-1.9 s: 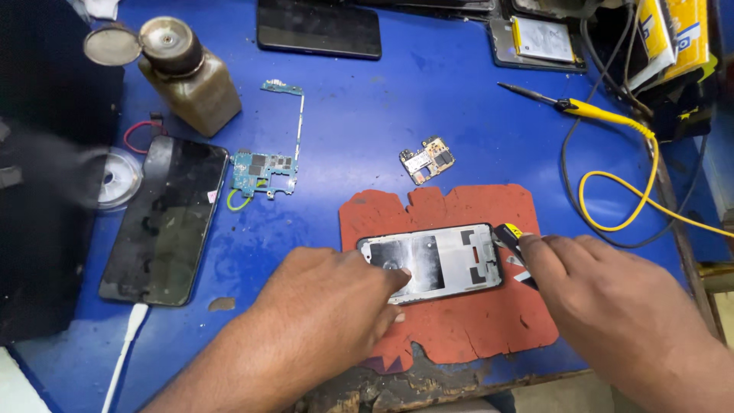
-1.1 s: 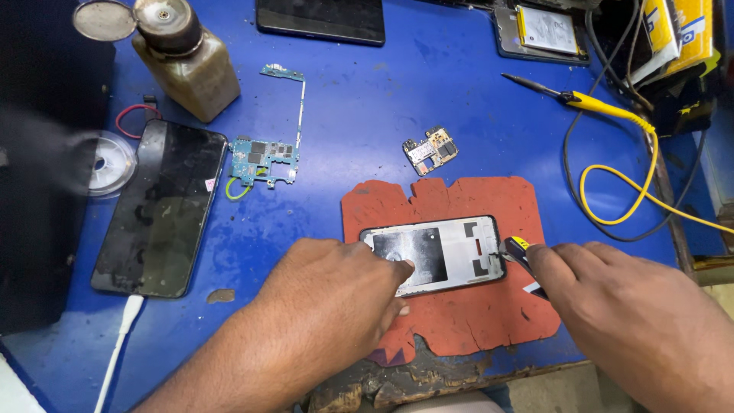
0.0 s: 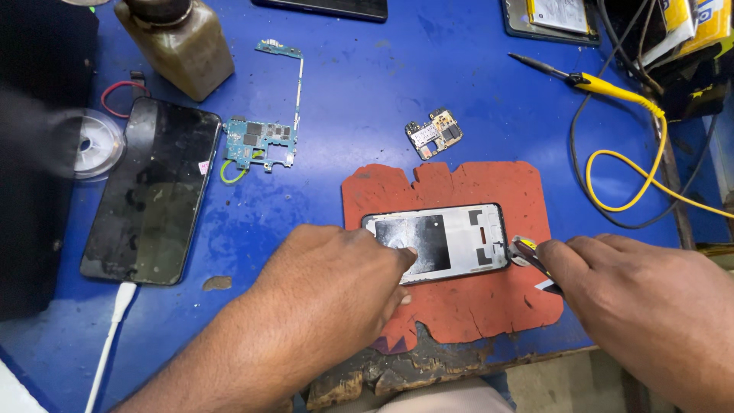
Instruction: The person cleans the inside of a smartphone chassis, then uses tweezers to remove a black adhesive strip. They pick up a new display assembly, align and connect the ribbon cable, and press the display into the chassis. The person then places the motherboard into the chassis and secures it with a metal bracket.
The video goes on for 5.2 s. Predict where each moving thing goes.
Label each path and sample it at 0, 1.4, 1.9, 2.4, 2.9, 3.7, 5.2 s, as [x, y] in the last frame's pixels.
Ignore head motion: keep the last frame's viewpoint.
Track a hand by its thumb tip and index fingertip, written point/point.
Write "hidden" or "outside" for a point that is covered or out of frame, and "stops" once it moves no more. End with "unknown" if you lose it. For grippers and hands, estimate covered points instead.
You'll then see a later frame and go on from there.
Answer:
black and white glue tube: [532, 258] [491, 249] [429, 239] [432, 239] [431, 243] [432, 245] [445, 267]
left hand: [399, 302]/[381, 285] [385, 176]/[393, 174] [364, 132]/[373, 118] [365, 139]/[374, 122] [370, 145]/[382, 125] [375, 148]/[382, 127] [404, 179]/[405, 175]
right hand: [582, 292]/[561, 264] [479, 256]/[481, 228] [440, 262]/[435, 219] [439, 256]/[436, 221] [442, 266]/[435, 221] [440, 264]/[433, 226] [451, 274]/[444, 246]

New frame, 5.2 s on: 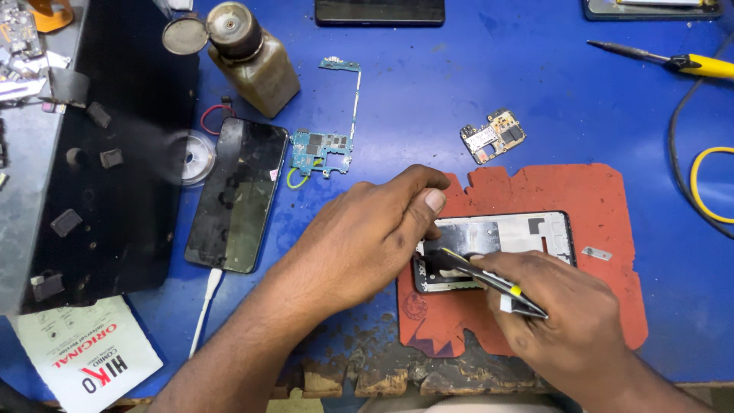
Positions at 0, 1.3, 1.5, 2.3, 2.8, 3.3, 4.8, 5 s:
black and white glue tube: [487, 281] [485, 313] [486, 316] [494, 272] [526, 265] [570, 264] [606, 241] [601, 223]
left hand: [437, 193]/[444, 186] [440, 201]/[441, 196] [442, 201]/[443, 194] [443, 203]/[436, 195] [441, 206]/[435, 192] [439, 206]/[434, 193] [442, 216]/[421, 219] [442, 219]/[426, 218]
right hand: [494, 288]/[486, 259] [502, 321]/[482, 281] [502, 322]/[485, 284] [527, 293]/[488, 263] [558, 289]/[518, 260] [595, 287]/[555, 255] [655, 250]/[600, 227] [650, 231]/[599, 208]

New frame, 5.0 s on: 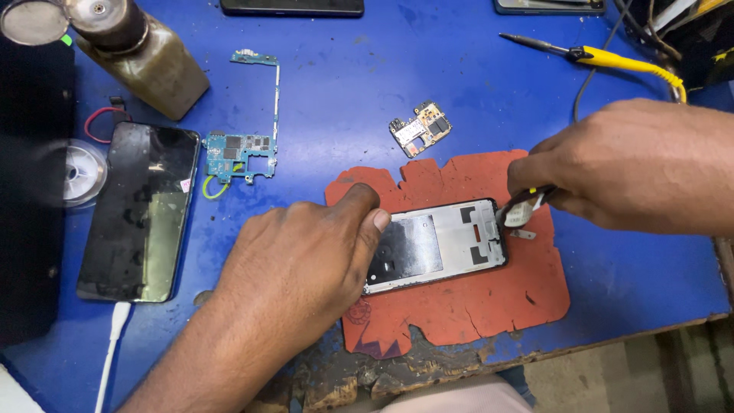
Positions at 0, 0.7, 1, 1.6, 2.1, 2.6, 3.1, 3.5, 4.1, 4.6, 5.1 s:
black and white glue tube: [523, 208] hidden [526, 118] [501, 127] [503, 126] [548, 134] [608, 52] [495, 50] stops
small black glue cap: hidden hidden [353, 173] [366, 183] [375, 185] [371, 195] [395, 113] [399, 40] stops
white and yellow phone battery: hidden outside outside outside outside outside outside outside outside [552, 6] outside
dark grey opened phone body: [550, 6] [550, 6] [550, 6] [550, 6] [550, 6] [550, 6] [550, 6] [550, 6] outside [484, 1] [480, 10]
left hand: [378, 217]/[363, 217] [334, 167]/[365, 145] [373, 151]/[344, 143] [388, 171]/[361, 164] [389, 171]/[364, 167] [413, 192]/[375, 184] [419, 187]/[375, 115] [417, 198]/[386, 135] [398, 198]/[376, 134] [392, 192]/[379, 132] [392, 190]/[382, 133]
right hand: [564, 209]/[522, 191] [512, 117]/[508, 99] [463, 175]/[444, 172] [456, 176]/[437, 169] [456, 178]/[432, 172] [463, 184]/[453, 169] [502, 99]/[479, 77] [517, 56]/[535, 12] outside [514, 19]/outside outside

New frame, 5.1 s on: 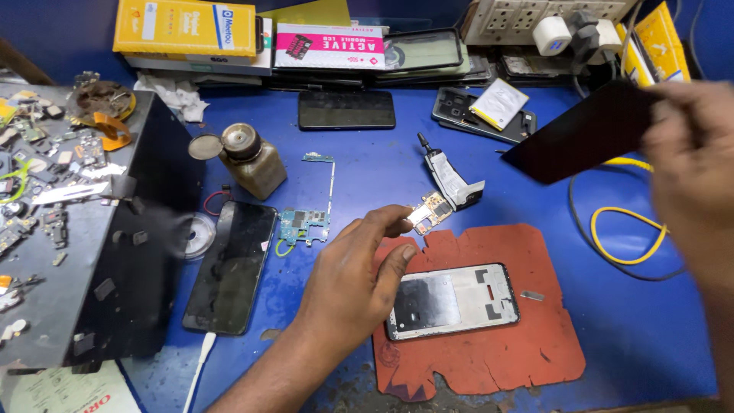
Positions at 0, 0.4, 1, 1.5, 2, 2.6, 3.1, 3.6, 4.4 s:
display assembly with orange ribbon cable: [585, 132] [459, 249] [459, 202] [421, 182] [494, 225] [482, 231] [502, 254] [509, 218] [533, 160]
left hand: [412, 249]/[405, 210] [449, 292]/[452, 243] [464, 269]/[444, 205] [541, 301]/[583, 229] [457, 117]/[451, 92] [336, 127]/[314, 161] [478, 240]/[462, 246] [461, 193]/[451, 172] [425, 215]/[408, 241]
right hand: [657, 107]/[652, 91] [502, 176]/[481, 163] [492, 201]/[425, 184] [510, 227]/[442, 219] [555, 214]/[458, 218] [543, 215]/[448, 226] [565, 234]/[464, 251] [589, 210]/[479, 219] [551, 210]/[497, 145]

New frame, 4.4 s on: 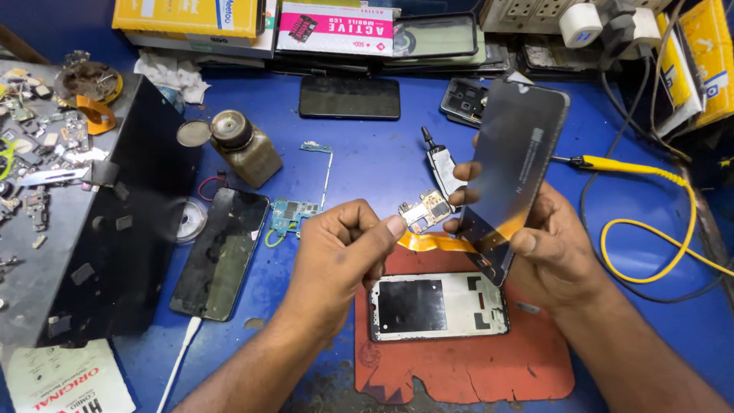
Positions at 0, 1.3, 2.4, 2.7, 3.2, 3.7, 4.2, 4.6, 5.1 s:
silver and black phone chassis: [438, 306] [429, 253] [390, 242] stops
display assembly with orange ribbon cable: [512, 178] [617, 149] [584, 210] [573, 231] [572, 219] [579, 228] [569, 237] [554, 243] [587, 234]
left hand: [395, 226]/[376, 252] [410, 281]/[401, 194] [347, 213]/[358, 146] [351, 216]/[361, 147] [352, 217]/[360, 147] [357, 223]/[366, 152] [360, 227]/[367, 154] [353, 222]/[361, 151] [354, 224]/[360, 151]
right hand: [520, 237]/[478, 156] [599, 214]/[592, 142] [563, 272]/[550, 181] [558, 299]/[529, 195] [550, 277]/[538, 189] [544, 284]/[541, 202] [541, 303]/[529, 225] [533, 309]/[513, 218] [570, 295]/[544, 220]

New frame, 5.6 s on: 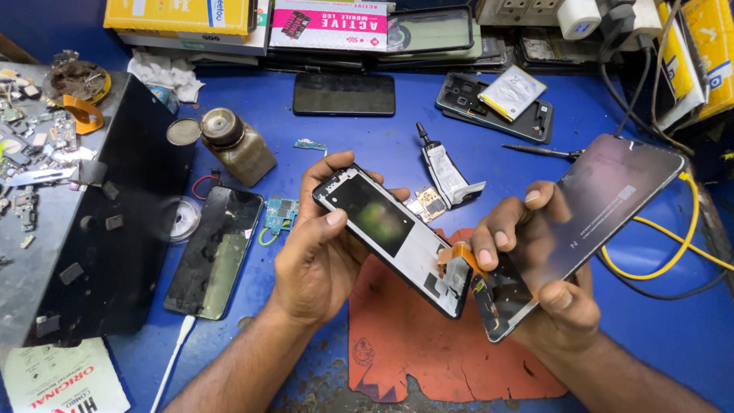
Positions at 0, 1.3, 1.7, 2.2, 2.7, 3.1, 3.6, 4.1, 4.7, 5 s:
silver and black phone chassis: [393, 240] [389, 240] [390, 246] [391, 248] [378, 235] [369, 229] [365, 225] [350, 220] [363, 229] [373, 236]
display assembly with orange ribbon cable: [576, 233] [566, 226] [571, 221] [582, 231] [588, 232] [595, 234] [584, 242] [551, 227] [479, 222] [452, 223]
left hand: [338, 213]/[348, 157] [342, 219]/[345, 157] [351, 230]/[357, 159] [352, 231]/[358, 160] [324, 213]/[330, 147] [308, 206]/[317, 143] [300, 202]/[309, 141] [302, 242]/[285, 136] [339, 260]/[315, 155] [357, 270]/[334, 166]
right hand: [555, 292]/[534, 215] [542, 280]/[531, 209] [561, 264]/[538, 189] [576, 284]/[543, 215] [587, 289]/[549, 214] [588, 299]/[553, 217] [575, 305]/[541, 223] [529, 286]/[512, 201] [461, 309]/[475, 181] [452, 304]/[460, 186]

